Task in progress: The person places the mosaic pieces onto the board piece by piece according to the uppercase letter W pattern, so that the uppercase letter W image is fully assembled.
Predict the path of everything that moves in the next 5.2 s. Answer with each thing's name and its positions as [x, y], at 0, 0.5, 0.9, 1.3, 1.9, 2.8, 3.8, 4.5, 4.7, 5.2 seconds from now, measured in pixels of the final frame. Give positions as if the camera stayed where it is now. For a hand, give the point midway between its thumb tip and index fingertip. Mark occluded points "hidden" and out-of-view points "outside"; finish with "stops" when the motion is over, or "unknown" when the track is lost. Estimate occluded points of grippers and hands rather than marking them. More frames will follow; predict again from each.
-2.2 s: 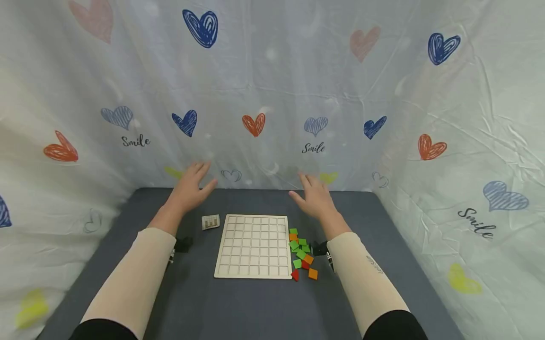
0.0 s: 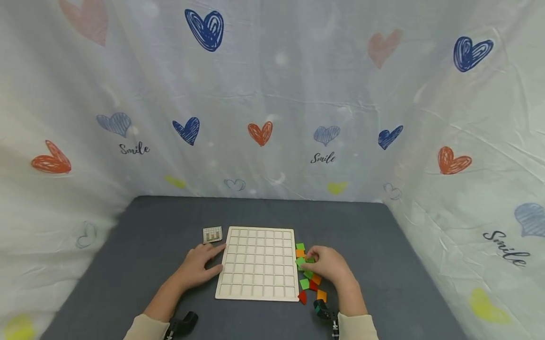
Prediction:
green square tile: [301, 262] [301, 261] [301, 256] [290, 248] [279, 252] stops
right hand: [302, 264] [300, 267] [299, 259] [290, 252] [280, 254] [277, 255] [278, 250] [299, 248] [300, 252] [300, 254]

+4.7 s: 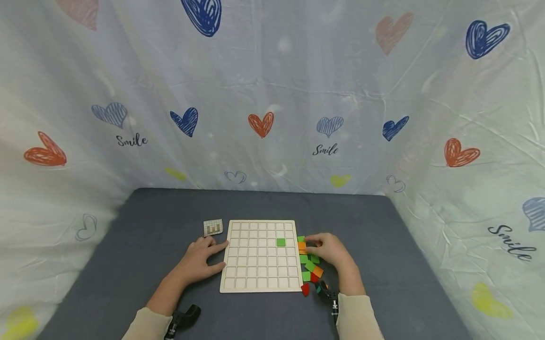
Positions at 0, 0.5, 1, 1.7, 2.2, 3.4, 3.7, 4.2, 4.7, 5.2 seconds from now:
orange square tile: [302, 246] [302, 247] [302, 242] [283, 250] stops
right hand: [302, 245] [301, 247] [301, 243] [282, 250] [282, 252] [310, 236] [314, 245] [311, 249] stops

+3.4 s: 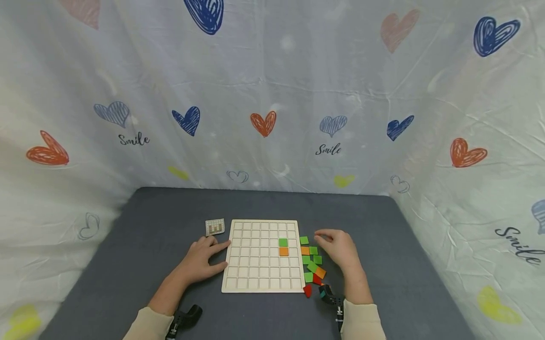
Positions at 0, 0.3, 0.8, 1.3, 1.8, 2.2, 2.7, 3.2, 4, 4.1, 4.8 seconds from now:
green square tile: [313, 250] [313, 250] [313, 249] [313, 248] [313, 250] [313, 249] [318, 243] [306, 243] [284, 261] stops
right hand: [313, 236] [317, 245] [313, 249] [314, 250] [313, 251] [313, 249] [318, 245] [306, 246] [285, 263] stops

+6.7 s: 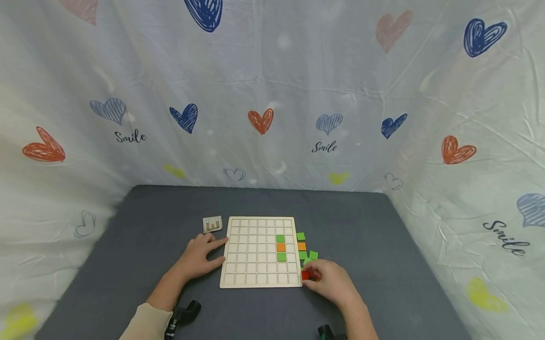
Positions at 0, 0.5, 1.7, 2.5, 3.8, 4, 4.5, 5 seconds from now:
red quarter-circle tile: [306, 275] [291, 267] [282, 267] stops
right hand: [300, 280] [286, 272] [277, 271] [284, 259] [300, 237] [301, 238] [304, 236] [292, 240]

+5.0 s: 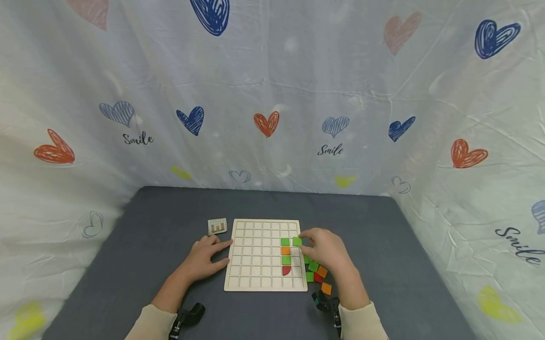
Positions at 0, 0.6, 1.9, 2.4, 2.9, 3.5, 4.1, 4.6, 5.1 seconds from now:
green square tile: [297, 242] [281, 260] [276, 271] stops
orange square tile: hidden hidden hidden hidden [306, 250] [307, 249] [306, 241] [288, 246] [271, 263]
right hand: [297, 244] [282, 262] [279, 263] [298, 247] [304, 251] [305, 250] [303, 244] [288, 249] [271, 265]

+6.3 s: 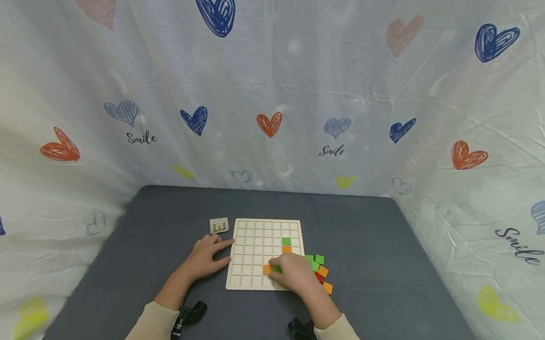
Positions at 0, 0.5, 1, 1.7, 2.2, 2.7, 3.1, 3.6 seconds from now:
green square tile: [319, 259] [319, 259] [319, 259] [320, 255] [320, 237] [287, 238] [271, 247] [269, 256]
right hand: [267, 271] [291, 259] [321, 260] [321, 258] [320, 240] [288, 240] [271, 249] [269, 257]

